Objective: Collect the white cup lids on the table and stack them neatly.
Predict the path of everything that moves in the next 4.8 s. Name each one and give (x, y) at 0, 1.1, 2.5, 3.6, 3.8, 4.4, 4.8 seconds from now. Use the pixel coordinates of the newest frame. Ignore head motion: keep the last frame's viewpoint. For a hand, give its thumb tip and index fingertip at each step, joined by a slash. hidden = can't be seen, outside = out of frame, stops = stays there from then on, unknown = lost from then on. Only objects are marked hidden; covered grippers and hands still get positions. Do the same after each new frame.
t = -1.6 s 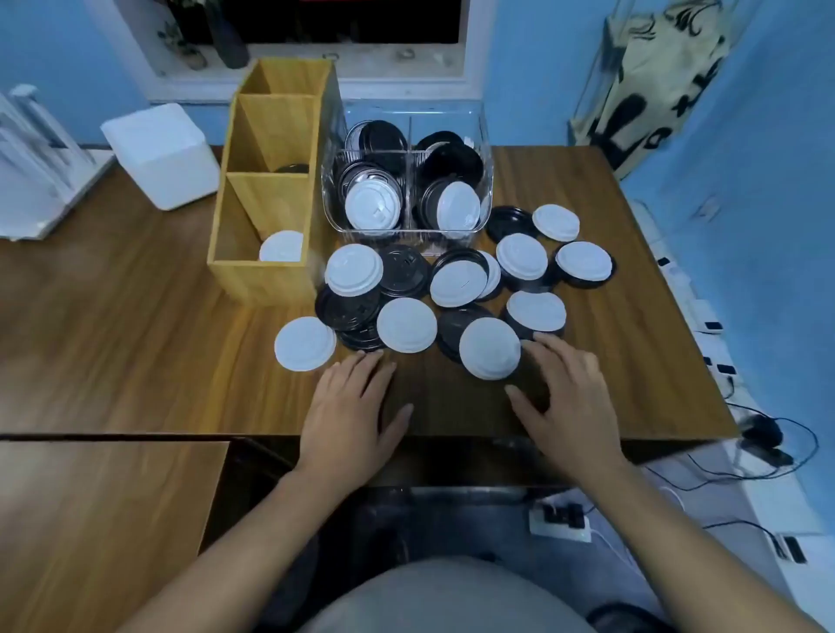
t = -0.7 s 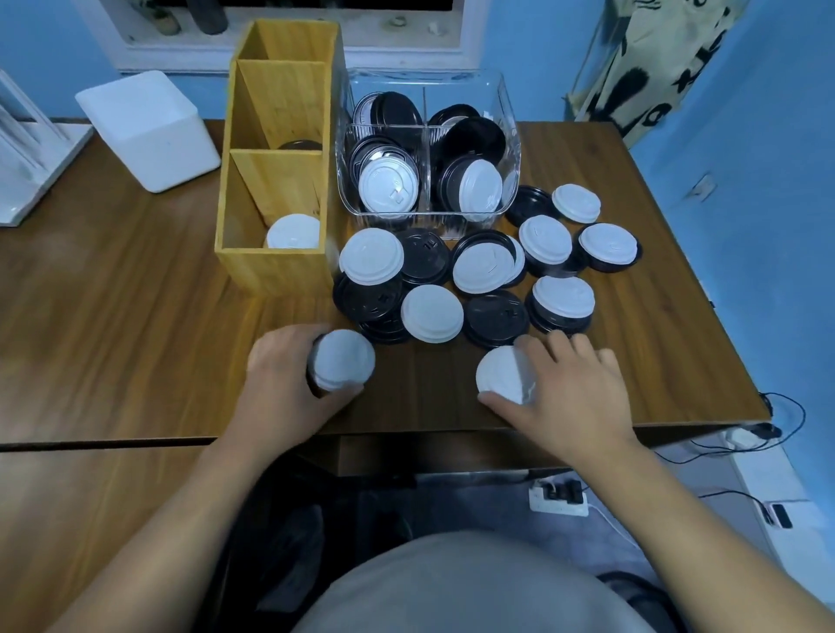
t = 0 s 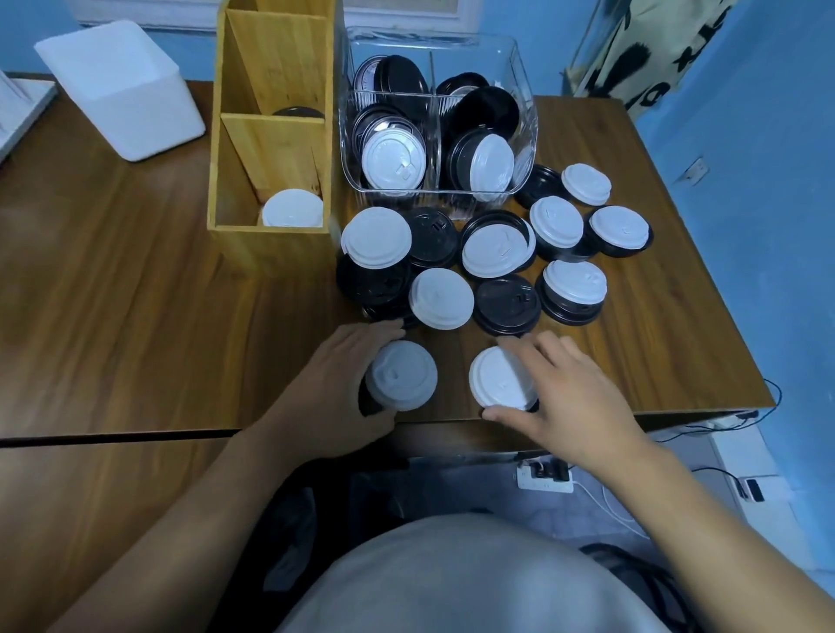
white cup lid: (502, 378) (429, 369) (419, 371) hidden hidden hidden hidden
white cup lid: (441, 298) (441, 298) (438, 299) (420, 368) stops
white cup lid: (494, 251) (494, 251) (494, 251) (494, 251) (494, 251) (487, 250) (495, 357)
left hand: (399, 408)/(400, 333) (425, 409)/(404, 336) (421, 405)/(403, 332) (425, 410)/(405, 336) stops
right hand: (487, 412)/(503, 338) (416, 401)/(425, 337) (436, 323)/(436, 263) (399, 403)/(423, 344) (410, 373)/(425, 335) (469, 275)/(486, 221) (473, 394)/(495, 327)

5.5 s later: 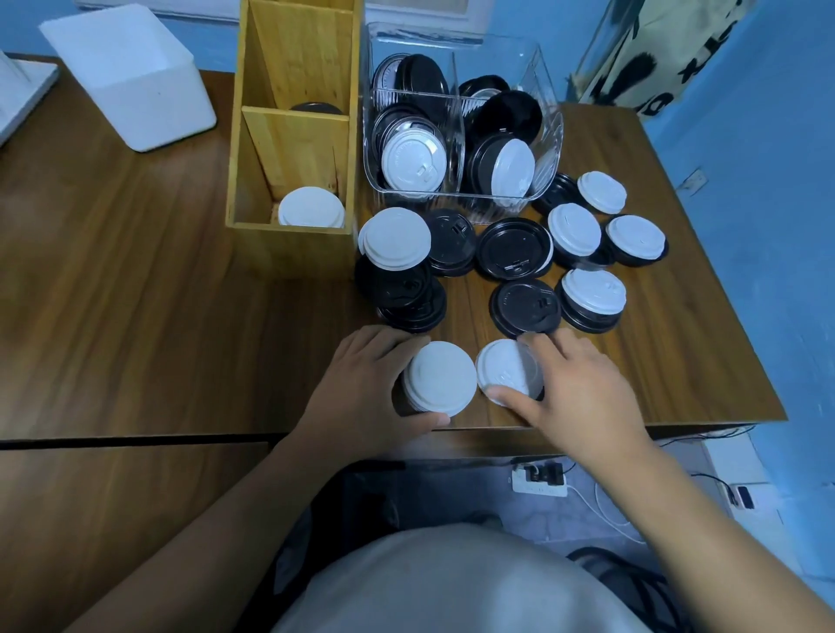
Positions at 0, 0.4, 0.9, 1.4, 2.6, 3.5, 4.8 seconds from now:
white cup lid: (509, 371) (508, 377) (443, 373) (439, 377) (410, 360) hidden hidden
white cup lid: (397, 239) (397, 239) (397, 239) (397, 239) (394, 239) (424, 368) (497, 374)
left hand: (446, 419)/(425, 340) (448, 419)/(426, 339) (446, 416)/(423, 335) (449, 428)/(424, 340) (428, 399)/(397, 328) (436, 412)/(404, 328) (515, 412)/(476, 332)
right hand: (493, 387)/(526, 342) (509, 409)/(501, 342) (427, 406)/(444, 337) (422, 414)/(430, 342) (388, 273)/(393, 197) (428, 402)/(404, 327) (597, 299)/(626, 269)

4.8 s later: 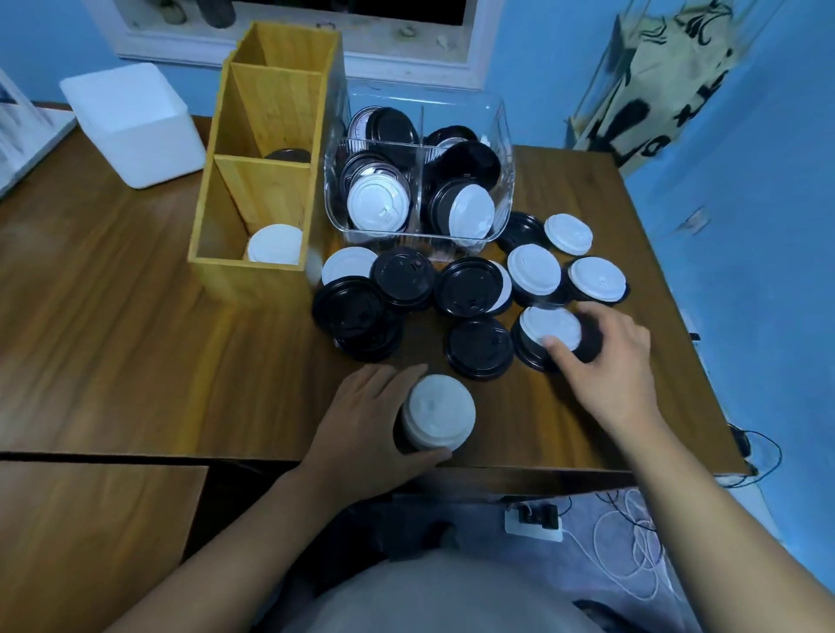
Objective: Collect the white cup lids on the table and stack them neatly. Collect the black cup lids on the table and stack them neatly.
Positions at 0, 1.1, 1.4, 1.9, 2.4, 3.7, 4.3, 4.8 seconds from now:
white cup lid: (440, 410) (476, 406) (477, 405) (476, 406) hidden hidden hidden hidden
white cup lid: (551, 328) (555, 429) (552, 408) (557, 416) (475, 404) (304, 385) (289, 376) (289, 376)
black cup lid: (478, 347) (478, 347) (478, 347) (478, 347) (478, 347) (478, 347) (460, 366) (461, 389)
black cup lid: hidden (541, 340) (541, 340) (541, 340) (541, 340) (541, 340) (527, 365) (529, 370)
left hand: (451, 449)/(422, 367) (486, 450)/(461, 371) (486, 448)/(459, 370) (487, 449)/(460, 371) (487, 444)/(460, 374) (318, 417)/(292, 353) (435, 406)/(460, 351) (489, 421)/(451, 335)
right hand: (547, 340)/(578, 310) (554, 467)/(535, 391) (532, 419)/(561, 368) (543, 436)/(544, 370) (455, 424)/(470, 359) (480, 403)/(464, 375) (535, 408)/(526, 360) (538, 401)/(517, 337)

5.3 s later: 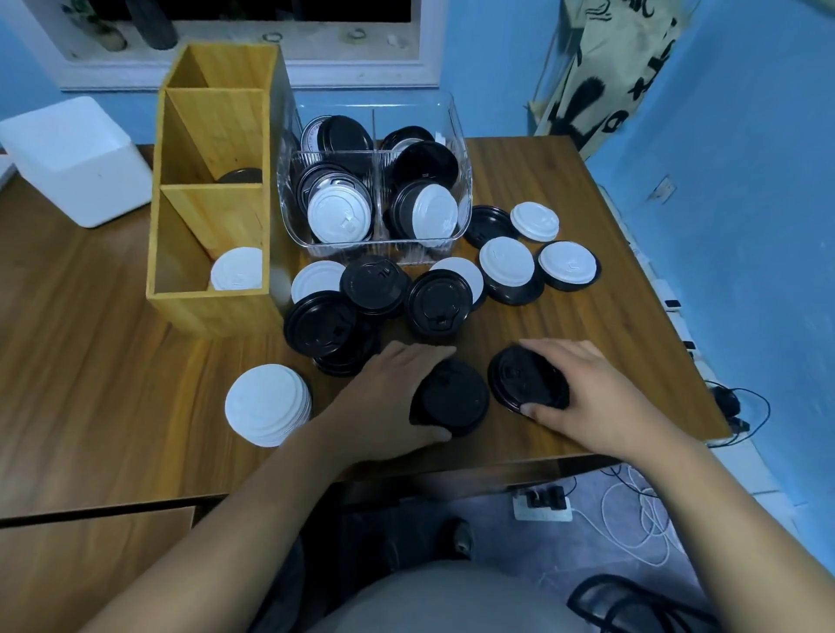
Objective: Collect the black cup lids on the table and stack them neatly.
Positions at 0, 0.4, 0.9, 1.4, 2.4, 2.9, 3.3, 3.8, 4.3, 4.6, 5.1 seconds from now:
black cup lid: (527, 378) (494, 391) (469, 403) (464, 404) (445, 397) (446, 398) hidden hidden hidden hidden hidden
black cup lid: (438, 303) (438, 303) (438, 303) (438, 303) (438, 303) (490, 356) (440, 392) (430, 393) (427, 403) (425, 402) (432, 392)
black cup lid: (321, 324) (321, 324) (321, 324) (321, 324) (321, 324) (321, 324) (321, 324) (321, 324) (321, 324) (318, 321) (514, 334)
left hand: (450, 433)/(451, 345) (453, 444)/(442, 345) (460, 448)/(447, 361) (457, 447)/(441, 372) (443, 438)/(425, 365) (446, 440)/(426, 364) (446, 442)/(422, 367) (444, 435)/(419, 364) (443, 432)/(420, 351) (443, 434)/(419, 350) (447, 432)/(414, 360)
right hand: (522, 408)/(522, 336) (481, 424)/(485, 345) (459, 438)/(459, 357) (453, 424)/(453, 362) (579, 354)/(554, 328) (482, 389)/(493, 333) (432, 424)/(435, 365) (421, 427)/(423, 365) (350, 340)/(337, 317) (329, 341)/(333, 339) (535, 363)/(527, 368)

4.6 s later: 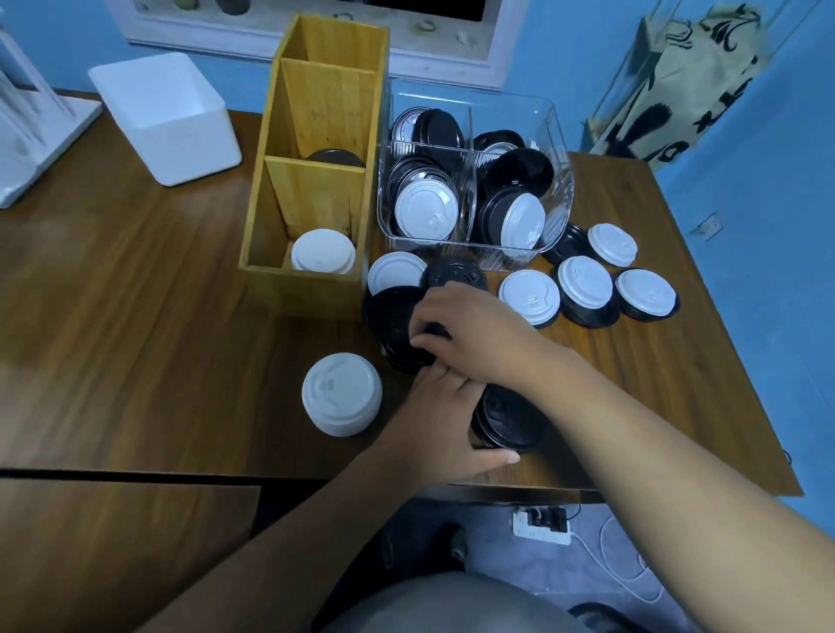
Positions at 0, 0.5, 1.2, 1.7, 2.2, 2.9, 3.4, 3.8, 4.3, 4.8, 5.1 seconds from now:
black cup lid: (510, 416) (510, 406) (509, 396) hidden hidden hidden hidden hidden hidden hidden hidden
black cup lid: (399, 316) (596, 358) (584, 375) (523, 387) (505, 399) (491, 404) (492, 418) hidden hidden hidden hidden
black cup lid: (411, 350) (411, 350) (411, 350) (411, 350) (411, 350) (411, 350) (423, 310) (514, 403) (495, 414) stops
left hand: (517, 450)/(498, 360) (521, 449)/(487, 369) (516, 438)/(491, 355) (515, 441)/(487, 348) (519, 446)/(491, 359) (506, 448)/(483, 357) (502, 464)/(484, 367) (506, 466)/(471, 340) (505, 467)/(473, 340) (505, 468)/(480, 371) (505, 458)/(482, 378)
right hand: (414, 338)/(416, 337) (618, 391)/(608, 395) (581, 397)/(569, 345) (515, 413)/(512, 357) (499, 426)/(488, 360) (461, 327)/(418, 317) (423, 344)/(394, 271) (507, 436)/(495, 355) (475, 448)/(483, 377) (464, 438)/(493, 380) (472, 403)/(496, 376)

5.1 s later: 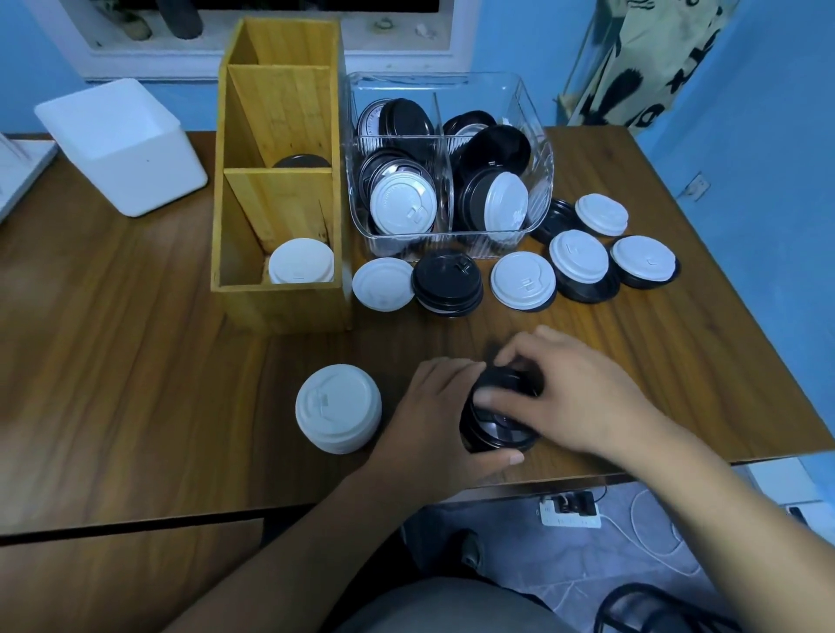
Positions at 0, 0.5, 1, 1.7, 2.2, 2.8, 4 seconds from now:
white cup lid: hidden hidden (449, 284) (449, 284) (449, 284) (449, 284) (488, 288)
black cup lid: (447, 279) (440, 278) (576, 369) (586, 380) (513, 400) (498, 403) (503, 399)
left hand: (519, 454)/(484, 372) (518, 454)/(482, 366) (518, 446)/(477, 358) (512, 443)/(477, 349) (518, 448)/(475, 341) (516, 450)/(476, 341) (515, 445)/(480, 357)
right hand: (476, 400)/(497, 367) (424, 299)/(452, 259) (570, 405)/(569, 332) (563, 410)/(586, 340) (504, 440)/(488, 360) (490, 436)/(483, 365) (472, 310)/(497, 260)

